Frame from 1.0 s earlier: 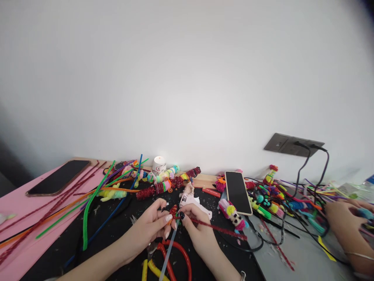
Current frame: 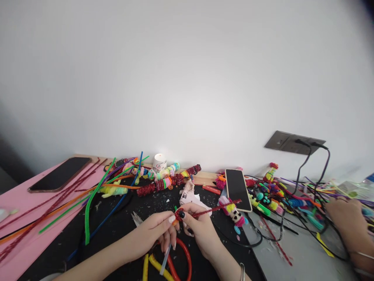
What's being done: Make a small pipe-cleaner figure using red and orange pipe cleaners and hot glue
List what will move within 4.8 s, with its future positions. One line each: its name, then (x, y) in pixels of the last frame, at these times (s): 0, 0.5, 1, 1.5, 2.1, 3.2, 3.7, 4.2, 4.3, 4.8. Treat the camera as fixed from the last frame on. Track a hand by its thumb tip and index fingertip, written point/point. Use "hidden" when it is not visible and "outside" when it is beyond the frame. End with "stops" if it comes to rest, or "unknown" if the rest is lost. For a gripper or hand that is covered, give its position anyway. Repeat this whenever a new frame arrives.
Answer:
red and orange pipe-cleaner figure: (178, 216) (176, 217) (175, 211) (173, 208) (163, 193) (160, 190) stops
left hand: (177, 215)/(177, 231) (176, 215)/(178, 233) (175, 212)/(172, 227) (173, 210)/(167, 225) (165, 197)/(164, 209) (162, 195)/(161, 207) (163, 195)/(159, 208) (163, 195)/(161, 207) stops
right hand: (180, 212)/(179, 214) (178, 214)/(176, 216) (179, 212)/(177, 215) (180, 220)/(175, 230) (198, 209)/(198, 192) (185, 210)/(180, 201) (185, 211)/(180, 205) (186, 210)/(182, 213) unknown

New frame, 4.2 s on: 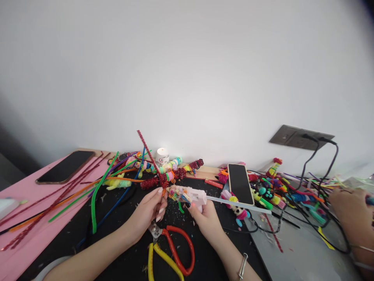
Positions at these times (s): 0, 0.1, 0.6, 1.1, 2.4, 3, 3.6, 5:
red and orange pipe-cleaner figure: (164, 183) (164, 183) (164, 183) (163, 183) (178, 201) (178, 203) (179, 205) (180, 206)
pale pink hot glue gun: (192, 196) (192, 196) (192, 196) (195, 186) (196, 193) stops
left hand: (166, 188)/(164, 200) (166, 188)/(165, 199) (166, 188)/(165, 198) (165, 187)/(165, 199) (176, 203)/(174, 219) (175, 202)/(174, 215) (176, 209)/(172, 224) (179, 205)/(181, 219)

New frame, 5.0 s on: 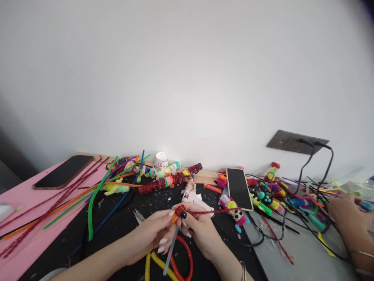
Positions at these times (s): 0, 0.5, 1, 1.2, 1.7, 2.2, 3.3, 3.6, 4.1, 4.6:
right hand: (181, 212)/(175, 211) (181, 213)/(175, 215) (180, 212)/(182, 210) (181, 210)/(186, 215) (179, 212)/(183, 221) (180, 213)/(181, 220) (181, 215)/(181, 221) (181, 215)/(182, 220) (184, 211)/(183, 220) (180, 211)/(176, 209)

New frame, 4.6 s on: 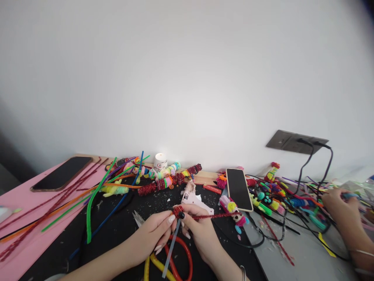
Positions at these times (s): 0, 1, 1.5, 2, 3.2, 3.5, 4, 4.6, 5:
red and orange pipe-cleaner figure: (177, 211) (178, 215) (175, 210) (175, 208) (175, 210) (175, 209) (174, 207) (172, 204) (176, 216)
left hand: (176, 214)/(174, 232) (178, 222)/(169, 208) (177, 216)/(168, 206) (177, 215)/(168, 206) (176, 217)/(172, 200) (177, 213)/(171, 200) (174, 210)/(166, 198) (172, 206)/(163, 196) (177, 219)/(171, 208)
right hand: (179, 212)/(175, 210) (178, 215)/(177, 217) (180, 212)/(183, 219) (182, 214)/(182, 220) (182, 216)/(184, 220) (181, 217)/(184, 220) (180, 218)/(177, 210) (185, 215)/(181, 206) (184, 211)/(177, 208)

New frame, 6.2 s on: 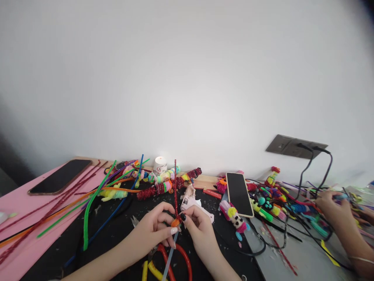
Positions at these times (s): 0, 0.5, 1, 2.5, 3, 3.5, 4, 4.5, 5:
red and orange pipe-cleaner figure: (176, 220) (175, 221) (175, 221) (163, 197) (164, 198) (165, 199) (164, 197) stops
pale pink hot glue gun: (192, 202) (192, 202) (192, 202) (196, 202) (189, 209) (190, 209) (190, 209) (189, 209) (193, 200)
left hand: (179, 226)/(174, 217) (178, 226)/(174, 220) (179, 225)/(171, 223) (162, 202)/(158, 207) (161, 204)/(160, 210) (162, 205)/(161, 211) (161, 204)/(162, 207) (160, 202)/(161, 206) (158, 201)/(159, 205)
right hand: (182, 213)/(182, 221) (180, 215)/(182, 223) (179, 216)/(182, 224) (192, 210)/(188, 204) (186, 218)/(181, 216) (187, 217)/(181, 216) (188, 217)/(182, 214) (187, 218)/(180, 214) (194, 209)/(190, 204)

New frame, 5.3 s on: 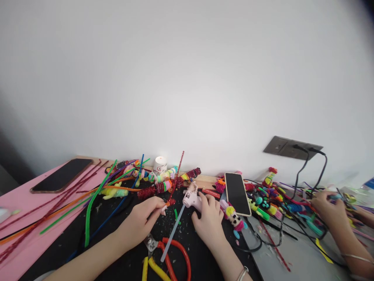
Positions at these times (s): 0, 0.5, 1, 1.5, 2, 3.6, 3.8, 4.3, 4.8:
red and orange pipe-cleaner figure: (170, 202) (177, 220) (173, 211) (171, 206) (171, 205) (173, 220) (173, 220) (172, 219) (175, 216)
left hand: (162, 207)/(165, 214) (168, 224)/(171, 233) (170, 212)/(167, 221) (169, 206)/(164, 213) (167, 203)/(163, 209) (168, 215)/(169, 210) (168, 216)/(168, 213) (168, 215)/(168, 212) (173, 214)/(172, 214)
right hand: (197, 209)/(198, 193) (186, 210)/(185, 217) (184, 215)/(178, 216) (181, 225)/(171, 220) (180, 225)/(169, 221) unknown

